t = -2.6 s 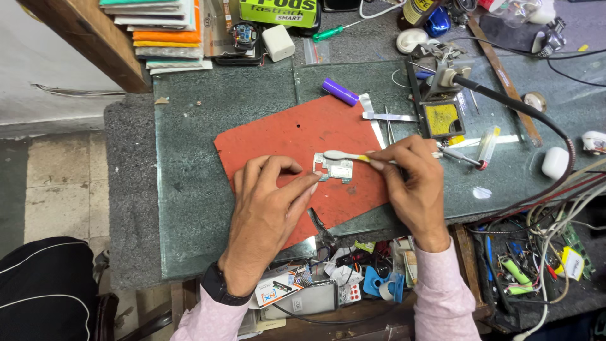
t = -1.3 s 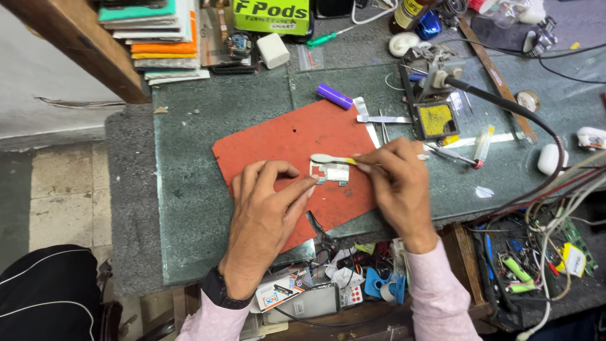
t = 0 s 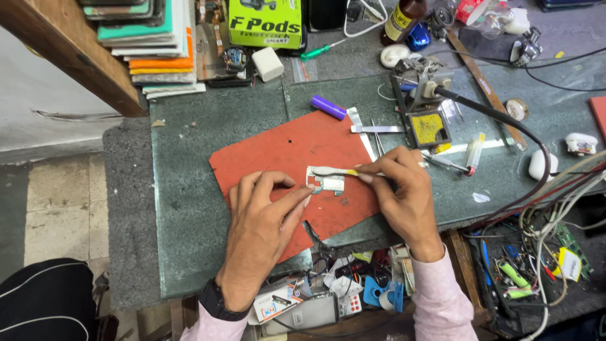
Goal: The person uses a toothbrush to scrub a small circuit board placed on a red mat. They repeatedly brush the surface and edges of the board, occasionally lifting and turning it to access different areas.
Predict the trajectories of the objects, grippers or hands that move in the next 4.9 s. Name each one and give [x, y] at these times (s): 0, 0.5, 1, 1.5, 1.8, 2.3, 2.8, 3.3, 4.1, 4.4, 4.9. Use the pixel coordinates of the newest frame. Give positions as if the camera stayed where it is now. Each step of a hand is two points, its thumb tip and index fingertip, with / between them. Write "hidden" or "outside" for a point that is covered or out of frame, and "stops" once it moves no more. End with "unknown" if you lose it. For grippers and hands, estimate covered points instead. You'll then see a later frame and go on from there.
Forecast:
white and yellow toothbrush: [354, 172] [349, 179] [348, 177] [357, 172] [361, 174] [362, 172] [366, 173] [366, 176] stops
right hand: [361, 175]/[354, 169] [363, 181]/[355, 174] [369, 180]/[361, 173] [378, 175]/[369, 168] [377, 176]/[372, 170] [381, 174]/[374, 167] [379, 174]/[372, 167] [375, 177]/[369, 172] [372, 180]/[367, 172] stops

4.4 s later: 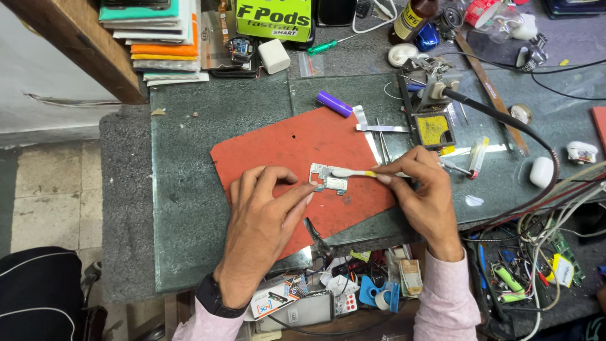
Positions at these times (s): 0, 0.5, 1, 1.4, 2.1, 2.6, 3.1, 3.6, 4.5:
white and yellow toothbrush: [372, 174] [373, 175] [366, 175] [374, 171] [364, 172] [359, 174] [368, 171] [371, 171] [356, 169]

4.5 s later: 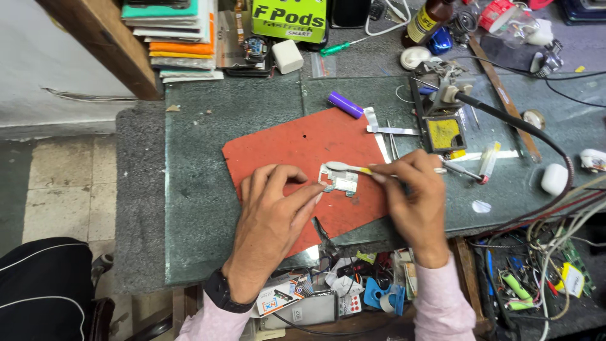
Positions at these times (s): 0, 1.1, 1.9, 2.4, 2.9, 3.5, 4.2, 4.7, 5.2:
white and yellow toothbrush: [367, 171] [367, 171] [375, 177] [369, 180] [372, 176] [378, 179] [376, 175] [379, 178] [371, 177]
right hand: [380, 174]/[375, 164] [374, 173]/[370, 167] [379, 178]/[375, 172] [383, 184]/[377, 175] [390, 180]/[388, 174] [390, 185]/[385, 176] [390, 177]/[385, 168] [385, 179]/[381, 171] [379, 178]/[373, 171]

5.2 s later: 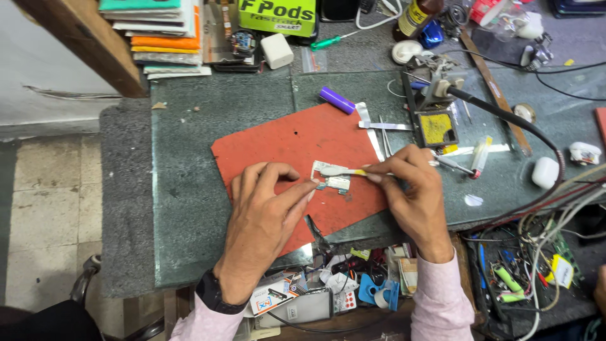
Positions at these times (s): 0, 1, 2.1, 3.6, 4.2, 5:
white and yellow toothbrush: [362, 172] [351, 175] [374, 174] [356, 178] [389, 167] [340, 184]
small circuit board: [330, 177] [330, 177] [331, 177] [324, 177] [318, 179] [301, 178]
left hand: [307, 202]/[316, 184] [308, 205]/[316, 183] [308, 201]/[313, 183] [306, 200]/[309, 183] [307, 200]/[303, 187] [308, 210]/[294, 165]
right hand: [370, 174]/[364, 167] [372, 180]/[363, 174] [380, 177]/[375, 169] [373, 183]/[371, 174] [398, 173]/[398, 161] [347, 187]/[350, 184]

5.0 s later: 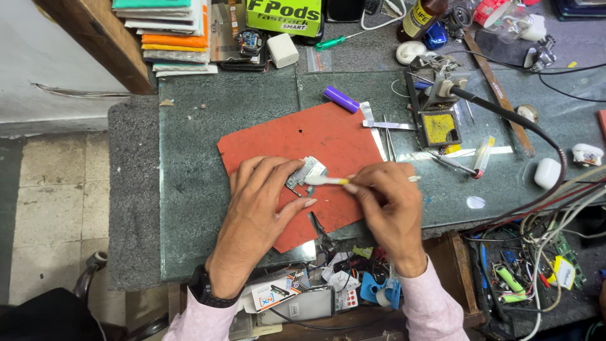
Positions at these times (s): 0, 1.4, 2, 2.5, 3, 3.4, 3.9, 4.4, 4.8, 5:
white and yellow toothbrush: [345, 182] [344, 176] [352, 173] [353, 174] [346, 181] [357, 164] [349, 170] [341, 174] [352, 179] [352, 181]
small circuit board: [306, 175] [307, 178] [312, 175] [314, 175] [314, 173] [313, 173] [311, 173] [313, 173] [319, 173] [321, 172]
left hand: [312, 206]/[299, 162] [308, 208]/[318, 164] [303, 197]/[319, 161] [306, 198]/[319, 159] [306, 198]/[316, 155] [307, 198]/[315, 156] [308, 200]/[316, 155] [307, 200]/[315, 155] [295, 189]/[316, 154] [295, 188]/[317, 154]
right hand: [351, 185]/[355, 182] [349, 180]/[352, 177] [361, 176]/[360, 170] [360, 179]/[361, 176] [352, 182]/[351, 175] [364, 165]/[366, 159] [358, 171]/[359, 168] [352, 178]/[353, 175] [359, 183]/[358, 180] [360, 183]/[360, 179]

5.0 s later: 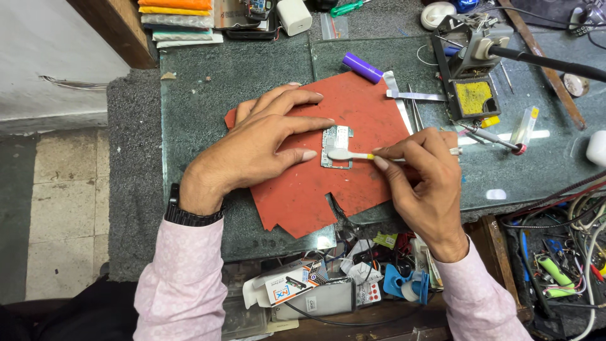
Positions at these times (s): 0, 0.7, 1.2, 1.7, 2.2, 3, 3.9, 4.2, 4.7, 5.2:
white and yellow toothbrush: [371, 156] [378, 156] [372, 154] [371, 154] [368, 157] [380, 142] [369, 138] [361, 140] [348, 154] [354, 151]
small circuit board: [337, 147] [337, 149] [336, 147] [339, 147] [340, 144] [323, 148] [328, 151] [326, 153] stops
left hand: [308, 165]/[332, 127] [324, 152]/[326, 131] [321, 149]/[324, 127] [324, 151]/[328, 128] [321, 152]/[327, 130] [324, 179]/[328, 123] [316, 179]/[327, 136] [312, 180]/[323, 139] [310, 185]/[327, 140] [312, 186]/[330, 143]
right hand: [381, 158]/[381, 153] [384, 157]/[384, 149] [379, 154]/[382, 150] [381, 155]/[382, 151] [376, 158]/[378, 154] [388, 146]/[390, 137] [380, 144]/[374, 138] [372, 142]/[370, 139] [357, 156]/[357, 152] [366, 154]/[366, 151]

